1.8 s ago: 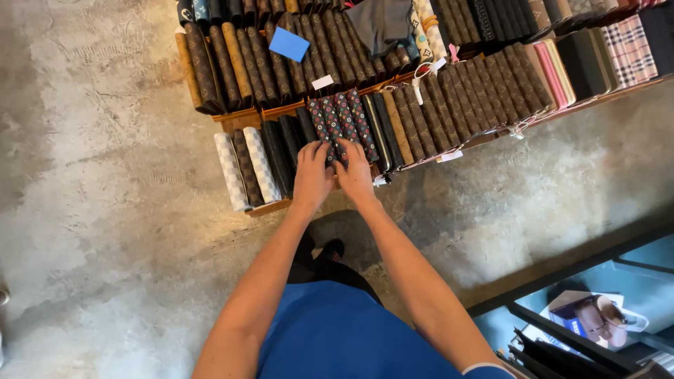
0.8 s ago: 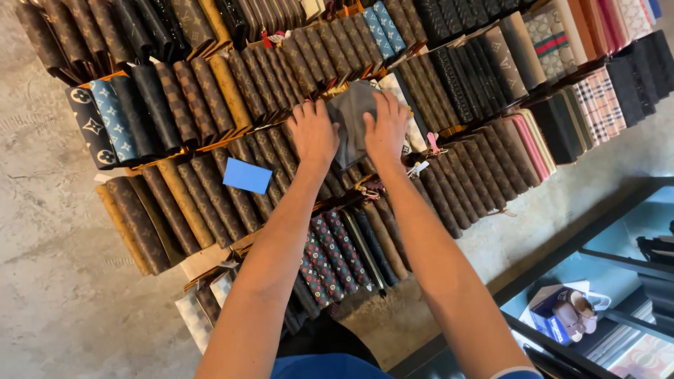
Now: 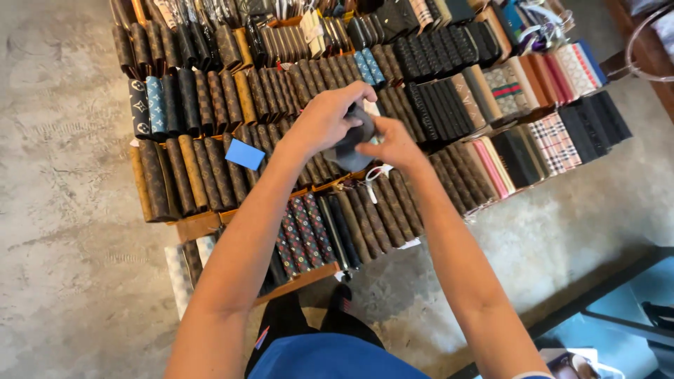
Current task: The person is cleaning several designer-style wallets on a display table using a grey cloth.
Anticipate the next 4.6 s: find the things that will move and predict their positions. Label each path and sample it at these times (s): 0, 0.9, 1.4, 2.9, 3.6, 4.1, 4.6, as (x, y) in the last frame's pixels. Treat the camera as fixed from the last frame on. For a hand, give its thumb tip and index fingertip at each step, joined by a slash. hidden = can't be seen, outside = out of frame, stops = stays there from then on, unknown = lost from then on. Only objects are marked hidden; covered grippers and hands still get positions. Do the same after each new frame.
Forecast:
grey cloth: (354, 137) (359, 238) (378, 248) (273, 227) (291, 225) (275, 252) (285, 228)
black multicolour monogram wallet: (319, 228) (319, 228) (319, 228) (319, 228) (315, 206) (313, 212) (321, 237)
left hand: (360, 122)/(369, 98) (343, 226)/(308, 195) (338, 222)/(337, 211) (272, 226)/(261, 212) (275, 221)/(277, 203) (269, 242)/(258, 224) (267, 221)/(260, 197)
right hand: (359, 151)/(353, 131) (386, 226)/(372, 203) (410, 198)/(418, 191) (281, 232)/(280, 202) (308, 262)/(309, 211) (300, 258)/(316, 212) (324, 254)/(315, 228)

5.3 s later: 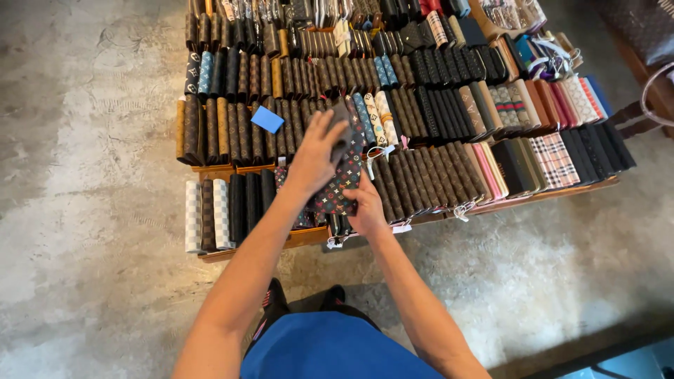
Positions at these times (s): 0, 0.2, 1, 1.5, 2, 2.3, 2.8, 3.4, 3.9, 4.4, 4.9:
grey cloth: (339, 132) (336, 186) (368, 171) (372, 173) (383, 195) (382, 157) (392, 178) (385, 193) (372, 193) (371, 168) (397, 163)
black multicolour monogram wallet: (342, 179) (367, 155) (387, 147) (384, 159) (393, 161) (377, 198) (387, 182) (398, 176) (406, 179) (391, 204) (389, 204)
left hand: (340, 156)/(346, 126) (334, 185)/(337, 171) (378, 202)/(381, 169) (376, 187)/(379, 166) (368, 217)/(381, 194) (374, 181)/(383, 155) (389, 193)/(388, 164) (375, 204)/(382, 185) (369, 204)/(371, 184) (370, 161)/(375, 150) (395, 183)/(396, 163)
right hand: (346, 191)/(345, 158) (378, 165)/(373, 154) (401, 161)/(367, 156) (387, 167)/(383, 153) (416, 163)/(375, 161) (395, 173)/(369, 168) (401, 183)/(382, 172) (416, 160)/(384, 161) (426, 167)/(395, 159) (388, 212)/(379, 184) (402, 180)/(383, 176)

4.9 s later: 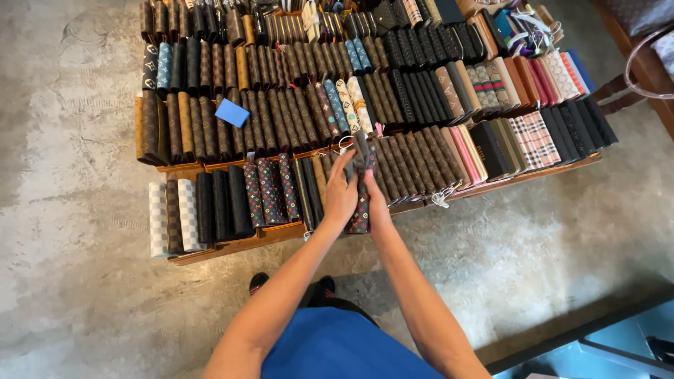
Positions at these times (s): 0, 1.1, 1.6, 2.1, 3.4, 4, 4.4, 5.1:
grey cloth: (361, 156) (282, 173) (253, 191) (241, 176) (329, 163) (307, 118) (323, 181) (333, 188)
black multicolour monogram wallet: (361, 198) (382, 166) stops
black multicolour monogram wallet: (288, 186) (288, 186) (262, 164) (270, 163) (307, 125) (307, 175) (315, 142) (338, 150)
left hand: (361, 177)/(360, 156) (285, 177)/(282, 169) (251, 183)/(248, 175) (239, 167)/(238, 155) (315, 168)/(313, 140) (306, 127)/(304, 110) (318, 186)/(319, 160) (312, 198)/(326, 176)
right hand: (371, 173)/(354, 169) (292, 179)/(286, 165) (278, 199)/(286, 168) (290, 180)/(299, 157) (361, 147)/(314, 136) (334, 169)/(320, 161) (358, 168)/(335, 156) (369, 139)/(328, 144)

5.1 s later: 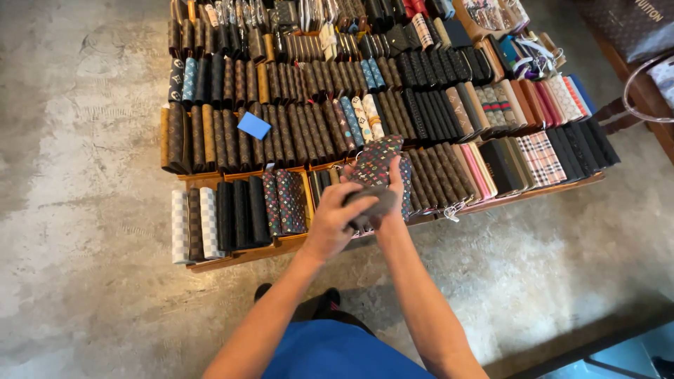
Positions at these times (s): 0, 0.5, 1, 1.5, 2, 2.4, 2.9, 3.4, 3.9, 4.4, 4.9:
grey cloth: (370, 205) (359, 177) (354, 174) (336, 168) (380, 187) (411, 184) (385, 178) (300, 199) (267, 200) (296, 175) (269, 183)
black multicolour monogram wallet: (375, 168) (355, 209) (352, 206) (356, 205) (369, 218) (411, 194) (394, 171) (388, 184) stops
black multicolour monogram wallet: (290, 201) (290, 201) (290, 201) (290, 201) (290, 201) (290, 201) (290, 201) (290, 201) (302, 189) (292, 168) (298, 166)
left hand: (347, 214)/(364, 193) (355, 182)/(360, 161) (332, 182)/(348, 166) (334, 177)/(335, 159) (376, 197)/(387, 177) (394, 201)/(409, 185) (375, 196)/(381, 173) (297, 192)/(289, 179) (265, 193)/(258, 181) (292, 184)/(290, 166) (266, 178)/(274, 175)
right hand: (401, 158)/(361, 162) (371, 188)/(349, 177) (348, 231)/(353, 187) (369, 196)/(364, 183) (389, 193)/(385, 189) (425, 176)/(424, 169) (393, 174)/(395, 160) (322, 192)/(326, 177) (303, 211)/(315, 187) (300, 203)/(310, 180) (313, 185)/(328, 158)

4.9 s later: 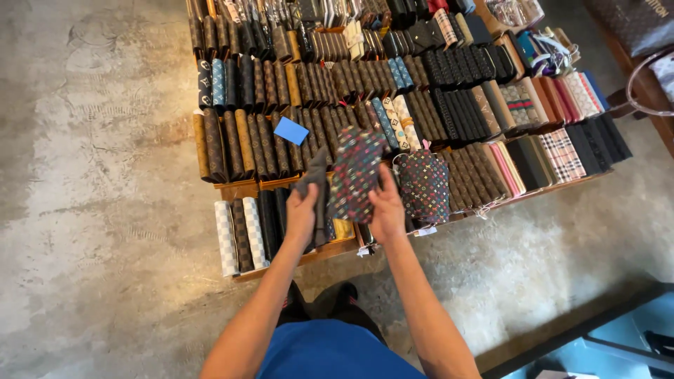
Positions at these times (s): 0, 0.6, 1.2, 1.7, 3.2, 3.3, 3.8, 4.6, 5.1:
grey cloth: (315, 189) (367, 171) (315, 186) (367, 196) (406, 204) (421, 199) (481, 152) (375, 162) (292, 205)
black multicolour monogram wallet: (356, 175) (365, 180) (382, 172) (356, 171) (410, 175) (424, 175) (483, 168) (477, 176) (477, 176)
left hand: (314, 185)/(319, 181) (354, 195)/(366, 166) (310, 187)/(307, 169) (363, 217)/(365, 192) (389, 224)/(407, 199) (399, 214)/(422, 192) (470, 173)/(482, 154) (375, 171)/(371, 158) (286, 195)/(287, 189)
right hand: (370, 193)/(380, 164) (382, 182)/(355, 173) (391, 179)/(388, 165) (382, 197)/(347, 191) (420, 181)/(412, 176) (429, 182)/(421, 179) (488, 165)/(484, 159) (385, 166)/(389, 150) (310, 216)/(327, 187)

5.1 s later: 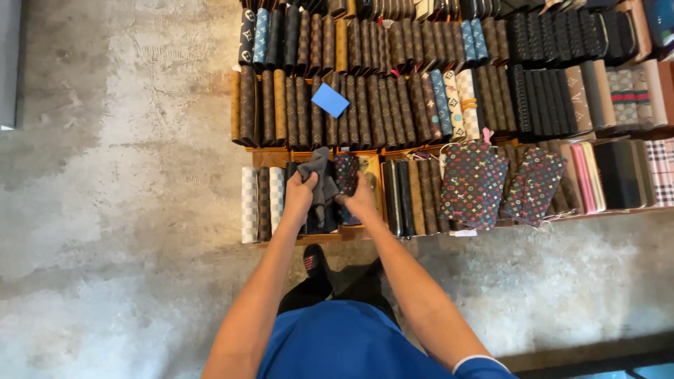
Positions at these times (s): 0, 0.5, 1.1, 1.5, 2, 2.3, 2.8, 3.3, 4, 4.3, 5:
grey cloth: (320, 183) (319, 177) (403, 147) (398, 170) (442, 146) (379, 163) (407, 174) (402, 160) (411, 160) (456, 173) (485, 170)
black multicolour monogram wallet: (347, 177) (369, 174) (398, 187) (417, 157) (433, 182) (460, 157) (451, 135) (473, 139) (433, 207) (450, 147) (493, 198)
left hand: (315, 172)/(318, 166) (313, 166)/(318, 164) (390, 172)/(394, 145) (396, 179)/(396, 155) (434, 164)/(437, 144) (385, 160)/(390, 154) (404, 180)/(408, 163) (399, 176)/(396, 157) (421, 145)/(431, 134) (456, 205)/(458, 172) (486, 183)/(486, 164)
right hand: (338, 196)/(361, 169) (364, 189)/(385, 166) (398, 180)/(410, 155) (434, 163)/(428, 148) (454, 172)/(421, 163) (475, 159)/(447, 149) (456, 141)/(462, 127) (494, 141)/(468, 141) (431, 212)/(413, 183) (461, 164)/(442, 146) (505, 184)/(485, 170)

